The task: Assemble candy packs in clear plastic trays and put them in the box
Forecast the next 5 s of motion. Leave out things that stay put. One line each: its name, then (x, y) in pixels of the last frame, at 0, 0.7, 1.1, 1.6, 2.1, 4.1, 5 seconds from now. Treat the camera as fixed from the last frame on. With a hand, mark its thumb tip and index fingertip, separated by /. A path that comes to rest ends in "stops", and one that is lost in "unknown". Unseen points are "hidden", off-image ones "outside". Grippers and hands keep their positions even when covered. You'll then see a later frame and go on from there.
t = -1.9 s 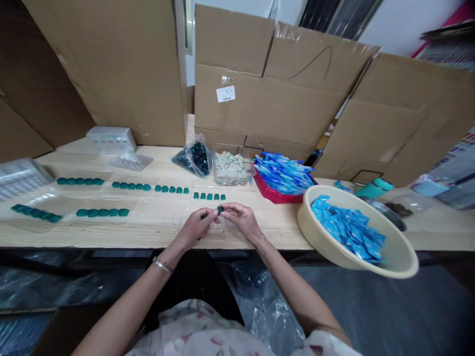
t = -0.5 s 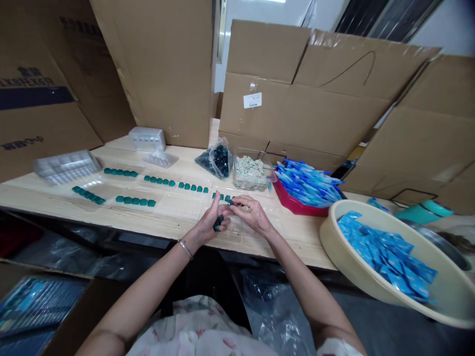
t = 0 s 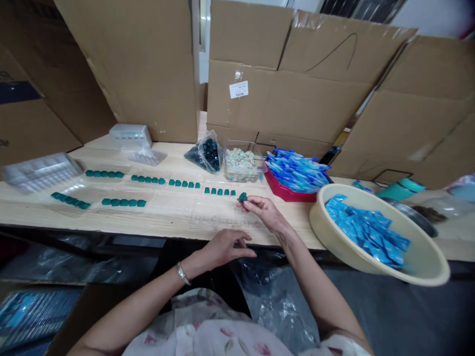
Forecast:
green faceted candy: (243, 198) (242, 209) (243, 207) (248, 205) (250, 195) stops
green faceted candy: hidden hidden hidden hidden hidden (229, 197) (258, 193)
handful of green candies: (237, 244) (227, 233) (222, 227) (221, 230) (216, 227) hidden hidden
left hand: (251, 246)/(250, 239) (240, 207)/(235, 206) (241, 208)/(238, 211) (239, 209)/(239, 211) (233, 208)/(235, 208) unknown
right hand: (245, 204)/(241, 207) (245, 209)/(244, 206) (245, 207)/(246, 203) (250, 208)/(250, 203) (250, 195)/(251, 194) (235, 199)/(229, 200) (259, 196)/(257, 192)

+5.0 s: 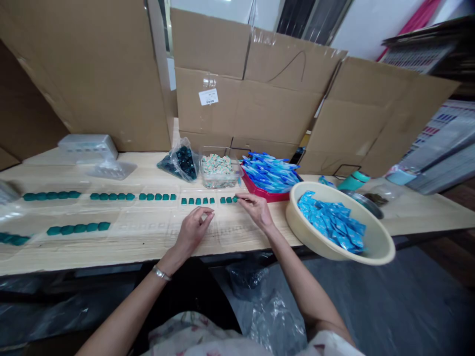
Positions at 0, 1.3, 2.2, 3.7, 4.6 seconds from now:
green faceted candy: hidden (198, 216) (246, 195) (241, 200) (241, 200)
green faceted candy: hidden hidden (196, 219) (207, 211) (215, 218)
left hand: (214, 219)/(214, 213) (197, 201)/(203, 202) (200, 210)/(200, 205) (208, 213)/(208, 206) (216, 219)/(213, 215)
right hand: (236, 202)/(234, 198) (213, 217)/(208, 211) (249, 196)/(245, 193) (211, 212)/(208, 208) (219, 222)/(219, 216)

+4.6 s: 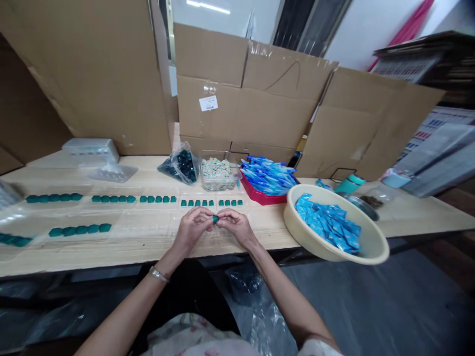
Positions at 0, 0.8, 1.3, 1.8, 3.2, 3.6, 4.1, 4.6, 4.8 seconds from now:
green faceted candy: (215, 219) (247, 200) stops
handful of green candies: hidden hidden hidden hidden hidden (181, 160) (193, 207) (192, 212) (195, 217)
left hand: (216, 220)/(213, 215) (213, 222)/(213, 220) (210, 217)/(210, 215) (199, 163)/(197, 158) unknown
right hand: (219, 223)/(218, 217) (247, 201)/(245, 201) (248, 204)/(244, 203) (247, 217)/(240, 213) (241, 227)/(231, 224) (226, 199)/(222, 193) (204, 206)/(203, 199) (210, 206)/(210, 201) (216, 204)/(215, 199)

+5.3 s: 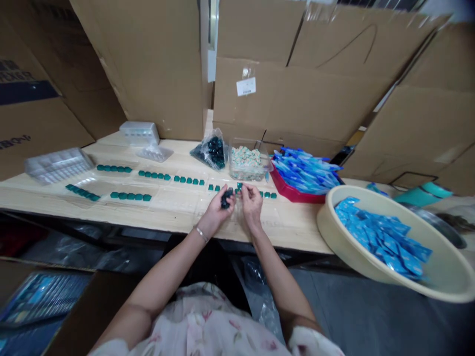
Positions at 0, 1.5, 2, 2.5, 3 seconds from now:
handful of green candies: (226, 199) (258, 209) (244, 213) (224, 210) (238, 215)
green faceted candy: (240, 186) (276, 215) hidden hidden hidden
green faceted candy: hidden hidden (262, 219) (241, 213) (252, 220)
left hand: (228, 186)/(231, 188) (272, 216)/(273, 211) (261, 226)/(257, 222) (239, 219)/(236, 213) (252, 225)/(247, 218)
right hand: (243, 186)/(241, 185) (282, 219)/(277, 214) (266, 230)/(267, 221) (306, 262)/(302, 255) (326, 288)/(320, 281)

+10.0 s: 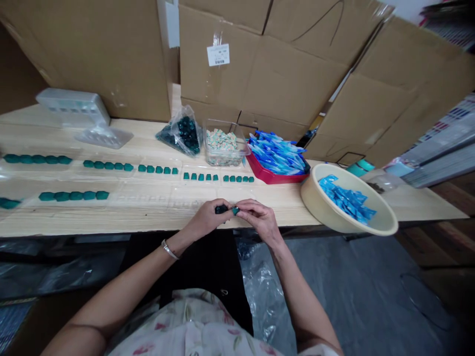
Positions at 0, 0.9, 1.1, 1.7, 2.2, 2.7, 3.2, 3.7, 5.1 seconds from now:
handful of green candies: (221, 209) (207, 212) (211, 209) (213, 207) (214, 198) (218, 199) (221, 202) (207, 208) (213, 205)
green faceted candy: (235, 211) (247, 202) hidden hidden hidden hidden hidden hidden hidden
green faceted candy: hidden hidden hidden (225, 197) (230, 194) (234, 198) (243, 200) (239, 202) hidden
left hand: (236, 211)/(234, 214) (212, 195)/(220, 202) (216, 191)/(225, 199) (223, 194)/(228, 194) (227, 195)/(226, 194) (231, 200)/(230, 196) (236, 203)/(232, 202) (220, 204)/(219, 206) (223, 192)/(226, 193)
right hand: (239, 215)/(236, 209) (245, 206)/(243, 199) (232, 206)/(227, 198) (230, 198)/(229, 196) (232, 200)/(232, 193) (237, 204)/(234, 195) (249, 203)/(247, 196) (239, 203)/(234, 205) (231, 195)/(231, 192)

